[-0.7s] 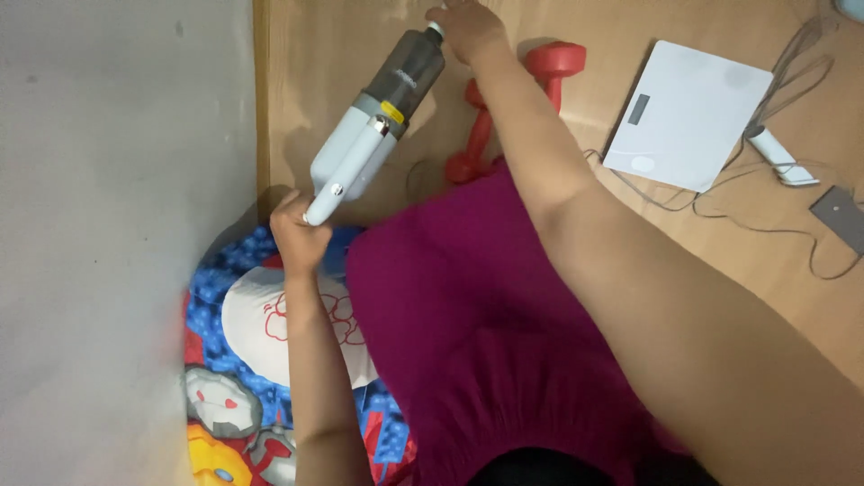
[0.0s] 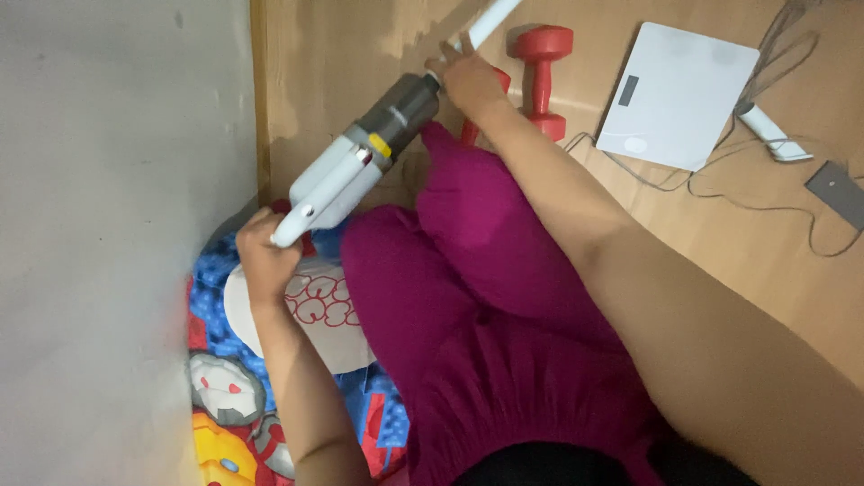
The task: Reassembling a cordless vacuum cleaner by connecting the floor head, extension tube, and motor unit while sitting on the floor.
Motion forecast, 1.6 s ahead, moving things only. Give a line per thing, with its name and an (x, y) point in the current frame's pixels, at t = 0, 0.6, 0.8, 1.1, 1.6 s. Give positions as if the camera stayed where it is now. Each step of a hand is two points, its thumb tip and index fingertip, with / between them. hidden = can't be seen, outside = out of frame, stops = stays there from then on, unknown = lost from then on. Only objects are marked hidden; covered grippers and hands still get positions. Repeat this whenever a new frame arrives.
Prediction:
white cordless vacuum with extension tube: (374, 140) (409, 121) (386, 151) (370, 165) (349, 216)
left hand: (290, 233)/(280, 250) (322, 203)/(315, 207) (291, 216)/(282, 230) (250, 259)/(239, 271) (226, 355)/(206, 370)
right hand: (446, 77)/(428, 62) (477, 61)/(467, 53) (475, 93)/(459, 82) (456, 110)/(438, 89) (427, 142)/(382, 120)

